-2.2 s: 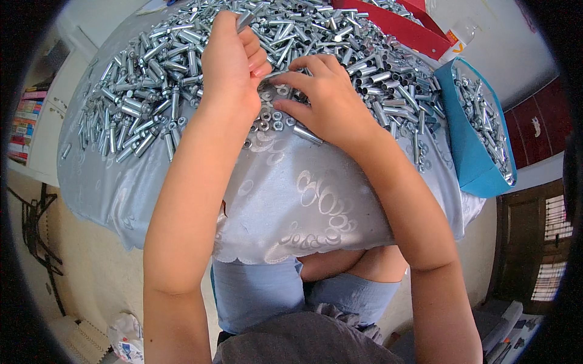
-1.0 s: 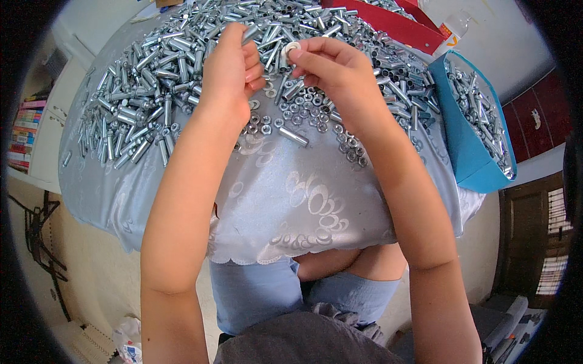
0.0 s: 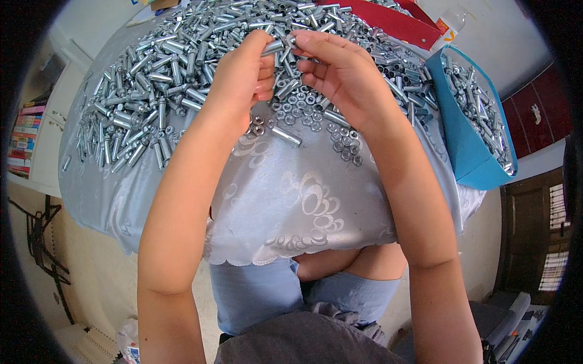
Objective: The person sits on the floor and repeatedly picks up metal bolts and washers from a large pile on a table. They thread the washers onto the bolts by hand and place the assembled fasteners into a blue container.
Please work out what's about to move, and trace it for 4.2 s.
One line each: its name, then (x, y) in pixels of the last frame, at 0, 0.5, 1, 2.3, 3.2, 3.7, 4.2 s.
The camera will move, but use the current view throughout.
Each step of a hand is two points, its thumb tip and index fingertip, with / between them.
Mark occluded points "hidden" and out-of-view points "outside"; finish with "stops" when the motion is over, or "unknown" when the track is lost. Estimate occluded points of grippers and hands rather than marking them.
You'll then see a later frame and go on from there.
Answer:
silver sleeve anchor bolt: (273, 46) (273, 46) (245, 35) (218, 33) (236, 38) (244, 39) (246, 40)
flat silver washer: (291, 41) (296, 39) (287, 55) hidden hidden hidden hidden
left hand: (268, 36)/(249, 67) (269, 36)/(248, 68) (251, 23)/(235, 60) (225, 25)/(213, 56) (234, 29)/(226, 63) (243, 32)/(232, 64) (245, 33)/(233, 65)
right hand: (305, 39)/(293, 39) (307, 39)/(296, 40) (299, 49)/(291, 49) (312, 77)/(308, 69) (320, 77)/(316, 71) (311, 84)/(310, 76) (304, 88)/(305, 81)

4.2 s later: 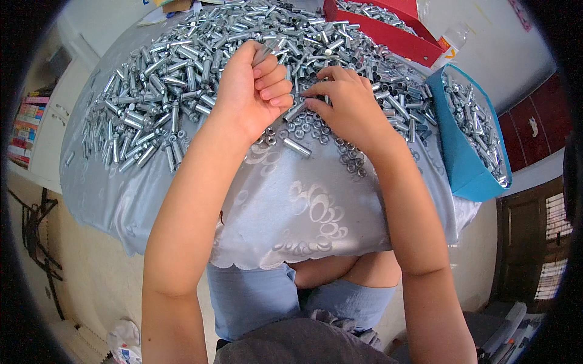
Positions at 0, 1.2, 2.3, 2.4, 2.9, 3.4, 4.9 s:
silver sleeve anchor bolt: (263, 53) (290, 61) (279, 51) (251, 45) (238, 44) (243, 43) (294, 61)
silver hex nut: hidden hidden hidden hidden (276, 137) (274, 80) (311, 59)
left hand: (262, 46)/(251, 76) (285, 52)/(265, 81) (271, 39)/(261, 70) (250, 34)/(242, 66) (236, 35)/(232, 68) (244, 36)/(237, 67) (287, 48)/(276, 75)
right hand: (313, 102)/(314, 96) (322, 52)/(307, 50) (294, 77)/(299, 54) (287, 104)/(288, 69) (285, 141)/(278, 125) (283, 93)/(280, 80) (326, 51)/(310, 58)

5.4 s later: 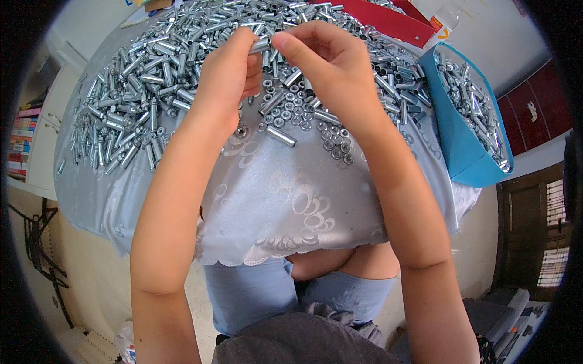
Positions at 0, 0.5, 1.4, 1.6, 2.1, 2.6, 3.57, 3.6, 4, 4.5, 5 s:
silver sleeve anchor bolt: (261, 45) (261, 46) (263, 49) (264, 50) (264, 48) (265, 53) (276, 55) (280, 56) (274, 48) (286, 63) (297, 158)
silver hex nut: (272, 42) (274, 42) (280, 47) (280, 51) (278, 47) (282, 53) (290, 58) (293, 58) (296, 60) (299, 64) (303, 172)
right hand: (279, 42)/(283, 47) (276, 51)/(278, 43) (283, 55)/(288, 47) (284, 57)/(292, 56) (281, 60)/(286, 57) (275, 64)/(285, 52) (284, 42)/(293, 67) (286, 40)/(293, 70) (284, 40)/(306, 83) (296, 39)/(337, 82) (339, 22)/(330, 40)

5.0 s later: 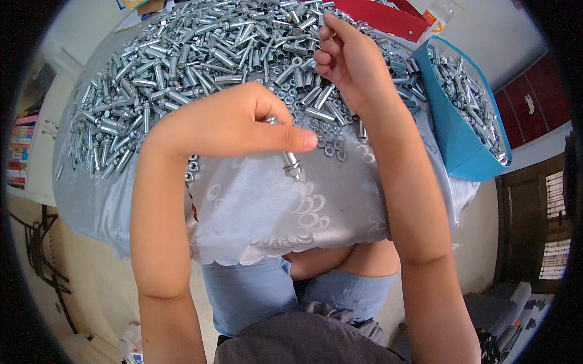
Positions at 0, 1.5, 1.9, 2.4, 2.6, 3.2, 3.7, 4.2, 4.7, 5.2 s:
thin silver threaded bolt: hidden hidden (243, 57) (245, 55) (243, 26) (249, 24) (255, 27) (231, 16) (228, 15) (265, 28)
silver metal sleeve: hidden hidden hidden (267, 66) (265, 67) (265, 61) (267, 58) (275, 55) (278, 42) (272, 43)
left hand: (311, 125)/(272, 144) (260, 85)/(251, 81) (243, 86)/(231, 74) (245, 67)/(239, 55) (246, 38)/(241, 21) (257, 35)/(248, 12) (259, 38)/(253, 18) (241, 26)/(229, 12) (236, 24)/(222, 13) (255, 28)/(256, 26)
right hand: (328, 17)/(320, 36) (282, 84)/(290, 77) (284, 78)/(291, 67) (279, 78)/(270, 57) (274, 79)/(267, 59) (270, 74)/(268, 60) (269, 69)/(269, 57) (277, 64)/(278, 49) (283, 50)/(286, 38) (274, 56)/(281, 42)

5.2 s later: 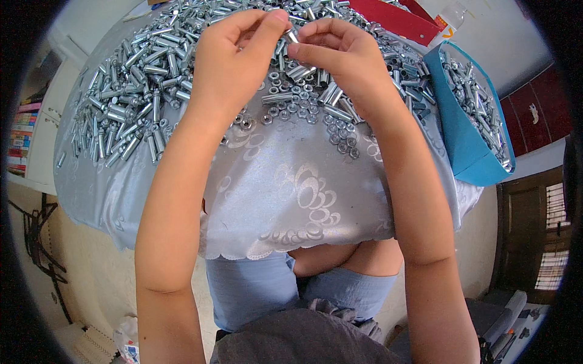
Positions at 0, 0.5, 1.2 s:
thin silver threaded bolt: (286, 22) (275, 17) (262, 10)
silver metal sleeve: (293, 37) (295, 36) (291, 15)
left hand: (277, 22)/(277, 19) (288, 30)/(285, 30) (238, 8)/(241, 13)
right hand: (295, 50)/(301, 37) (293, 46)/(302, 29) (311, 26)/(311, 21)

